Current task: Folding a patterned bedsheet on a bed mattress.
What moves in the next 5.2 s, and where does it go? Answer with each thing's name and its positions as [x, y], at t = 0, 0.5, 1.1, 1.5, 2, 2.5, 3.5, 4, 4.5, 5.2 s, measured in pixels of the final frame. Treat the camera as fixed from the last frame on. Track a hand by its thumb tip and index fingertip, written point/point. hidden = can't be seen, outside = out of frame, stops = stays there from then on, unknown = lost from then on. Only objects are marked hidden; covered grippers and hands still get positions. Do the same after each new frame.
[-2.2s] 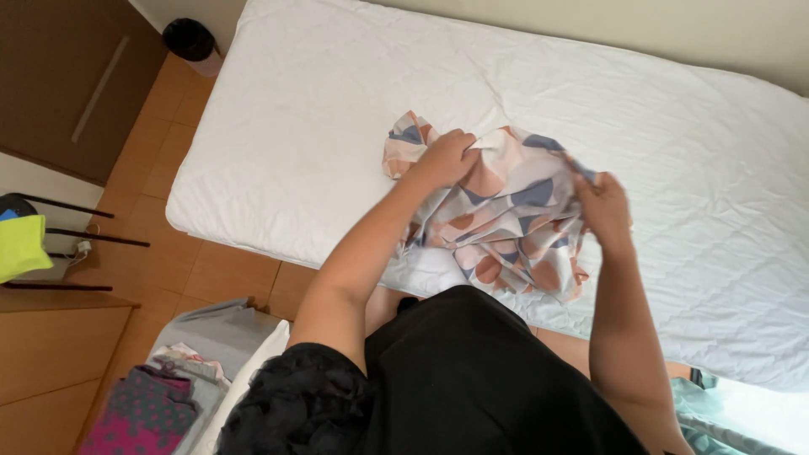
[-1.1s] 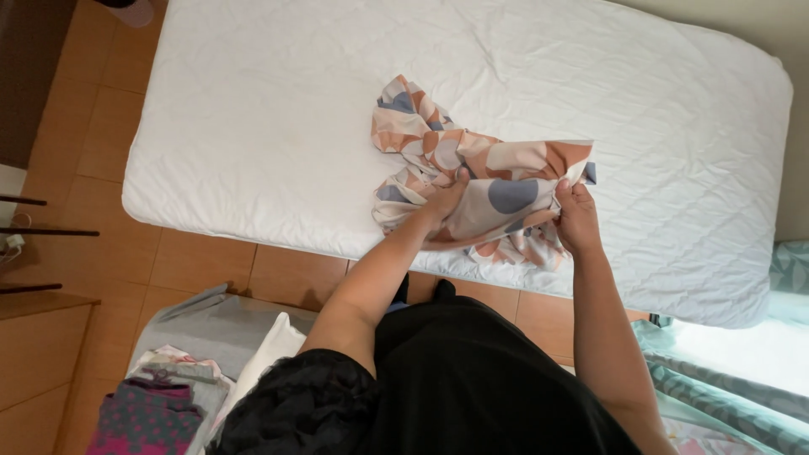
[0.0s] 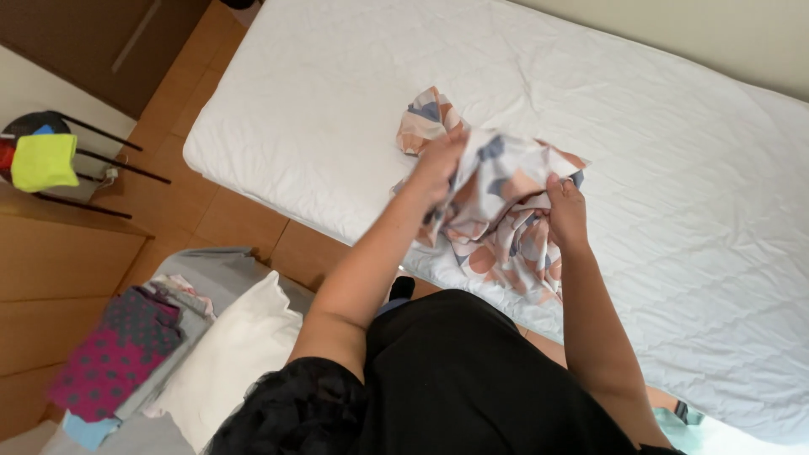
patterned bedsheet: [496, 196] [498, 178] [483, 157] [460, 123] [416, 122] [413, 173] [442, 162] [436, 171] [383, 154] [342, 145]
left hand: [474, 139]/[481, 139] [412, 66]/[411, 67] [357, 27]/[365, 23] unknown
right hand: [556, 174]/[544, 180] [587, 140]/[577, 150] [578, 70]/[575, 79] [615, 73]/[616, 71] [572, 125]/[582, 124] [468, 213]/[471, 212] [617, 185]/[624, 186] [547, 162]/[554, 158] [450, 139]/[452, 135] [294, 164]/[306, 156]

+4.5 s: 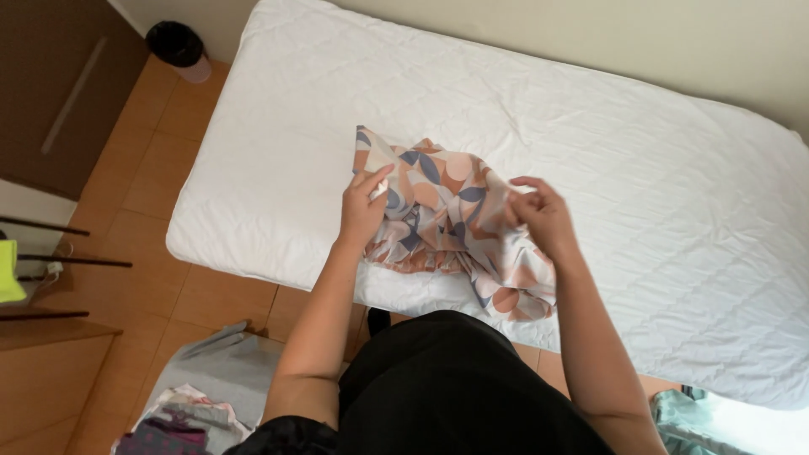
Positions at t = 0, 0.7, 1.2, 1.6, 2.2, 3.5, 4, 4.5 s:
patterned bedsheet: [449, 217] [400, 212] [389, 211] [393, 209] [420, 213] [455, 209] stops
left hand: [382, 188]/[389, 165] [358, 222]/[364, 213] [358, 220]/[366, 204] [372, 225]/[373, 213] [415, 244]/[410, 225] [449, 235]/[456, 226] [477, 235]/[489, 235] [474, 223]/[489, 221]
right hand: [514, 195]/[513, 189] [354, 239]/[360, 228] [356, 232]/[367, 224] [396, 221]/[391, 221] [427, 225]/[428, 222] [463, 254]/[467, 247] [510, 265]/[512, 267] [546, 250]/[545, 243]

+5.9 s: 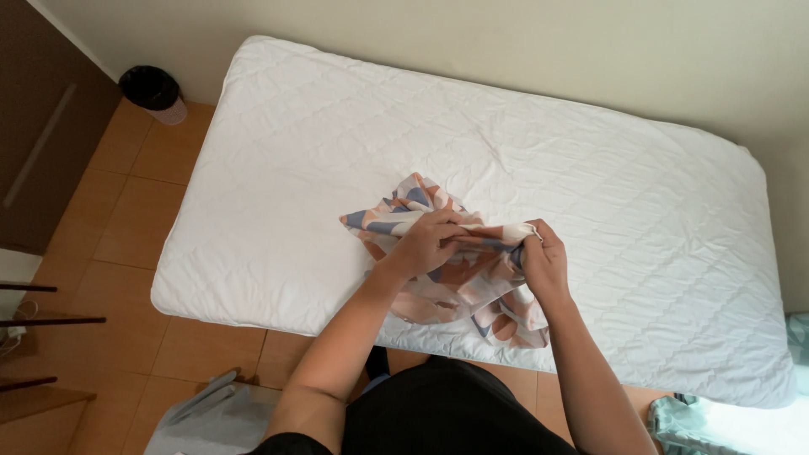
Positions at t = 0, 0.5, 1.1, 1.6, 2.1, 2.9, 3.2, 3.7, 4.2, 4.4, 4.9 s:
patterned bedsheet: [455, 259] [460, 269] [472, 273] [473, 277] [434, 277] [382, 273] [381, 265] [434, 266] [484, 283] [492, 272] [512, 278]
left hand: [459, 244]/[468, 233] [469, 244]/[476, 235] [474, 263]/[482, 256] [479, 233]/[482, 230] [461, 219]/[467, 212] [388, 223]/[392, 213] [373, 236]/[373, 225] [394, 261]/[393, 255] [407, 228]/[415, 214] [413, 182]/[423, 163] [445, 130]/[457, 99]
right hand: [527, 234]/[512, 233] [505, 247]/[498, 242] [533, 246]/[526, 249] [528, 264]/[533, 253] [463, 229]/[466, 216] [407, 211]/[402, 207] [426, 211]/[417, 207] [547, 237]/[537, 226] [610, 269]/[601, 260] [615, 267]/[606, 259] [613, 291]/[600, 279]

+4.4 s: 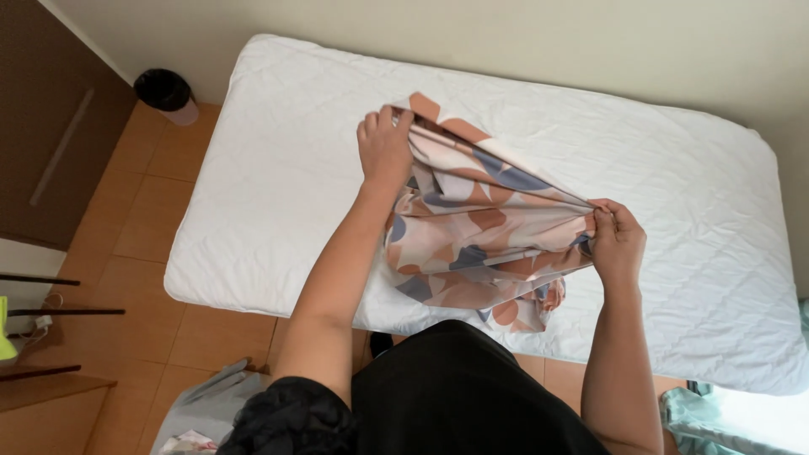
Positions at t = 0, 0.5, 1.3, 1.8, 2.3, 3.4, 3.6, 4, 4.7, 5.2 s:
patterned bedsheet: [480, 221] [498, 221] [478, 250] [387, 218] [300, 210] [263, 209] [262, 206] [244, 203] [250, 202] [253, 197]
left hand: [400, 135]/[409, 115] [422, 71]/[431, 37] [510, 226]/[508, 187] [329, 126]/[329, 128] [194, 125]/[192, 126] [218, 147]/[230, 144] [204, 131]/[216, 126] [175, 120]/[189, 117] [166, 113]/[182, 115] [155, 104]/[173, 108]
right hand: [604, 209]/[595, 202] [602, 232]/[589, 223] [526, 226]/[514, 221] [424, 191]/[428, 180] [366, 191]/[370, 189] [269, 184]/[272, 172] [268, 191]/[275, 185] [256, 187]/[259, 180] [261, 186]/[263, 182] [232, 191]/[244, 177]

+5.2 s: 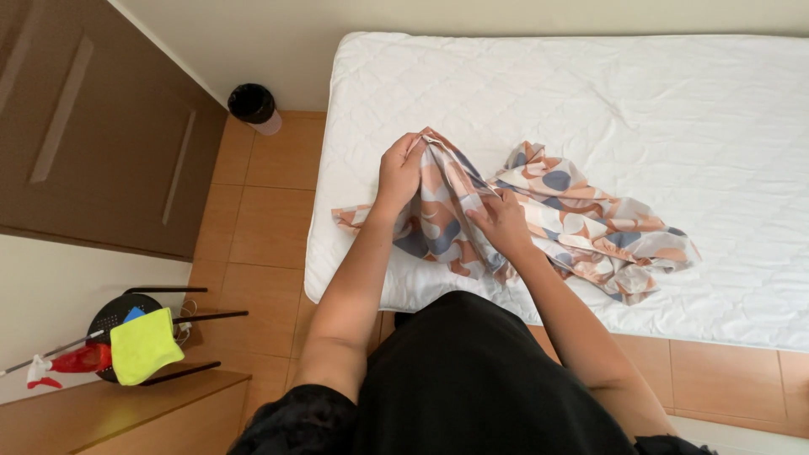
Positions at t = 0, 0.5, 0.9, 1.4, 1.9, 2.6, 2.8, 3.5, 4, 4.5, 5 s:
patterned bedsheet: [506, 217] [502, 218] [510, 220] [508, 214] [511, 207] [511, 206] [510, 207] [504, 204] [491, 195] stops
left hand: [422, 140]/[430, 140] [418, 133]/[425, 139] [434, 138]/[440, 140] [397, 113]/[409, 107] [401, 105]/[414, 100] [394, 105]/[407, 105] [390, 108]/[403, 109] [349, 126]/[360, 120] [365, 123]/[378, 124] [374, 118]/[387, 117] [349, 113]/[361, 111]
right hand: [473, 213]/[481, 197] [500, 204]/[499, 199] [473, 225]/[477, 216] [489, 234]/[495, 232] [504, 231]/[504, 229] [484, 229]/[492, 218] [478, 235]/[489, 233] [501, 218]/[505, 200] [502, 184]/[503, 182] [454, 224]/[445, 204] [455, 250]/[461, 232]

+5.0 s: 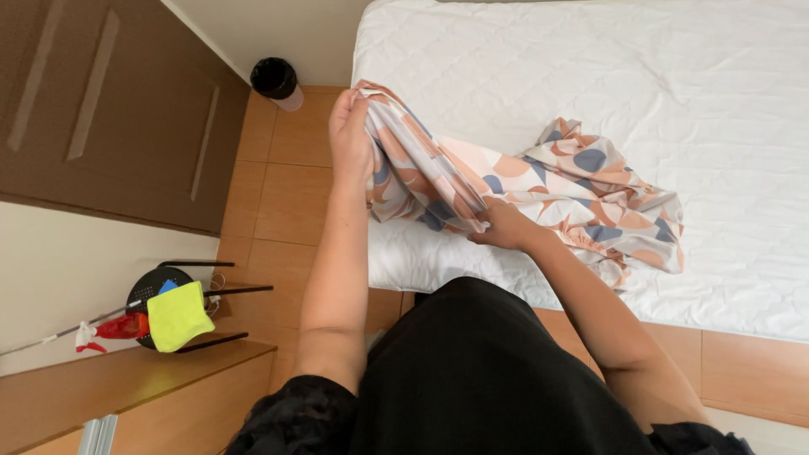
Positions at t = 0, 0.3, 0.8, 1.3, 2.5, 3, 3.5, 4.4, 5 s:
patterned bedsheet: [512, 187] [515, 189] [558, 210] [537, 205] [521, 201] [530, 216] [519, 220] [521, 186] [510, 172]
left hand: [362, 97]/[374, 95] [348, 101]/[355, 95] [494, 206]/[493, 170] [506, 147]/[537, 128] [439, 114]/[444, 122] [507, 190]/[520, 146] [502, 173]/[500, 156] [426, 151]/[439, 131] [460, 162]/[460, 150]
right hand: [472, 239]/[478, 220] [506, 223]/[511, 219] [563, 195]/[572, 198] [533, 197]/[547, 187] [547, 219]/[552, 213] [560, 199]/[574, 200] [529, 204]/[527, 190] [648, 152]/[642, 141] [580, 148]/[608, 129]

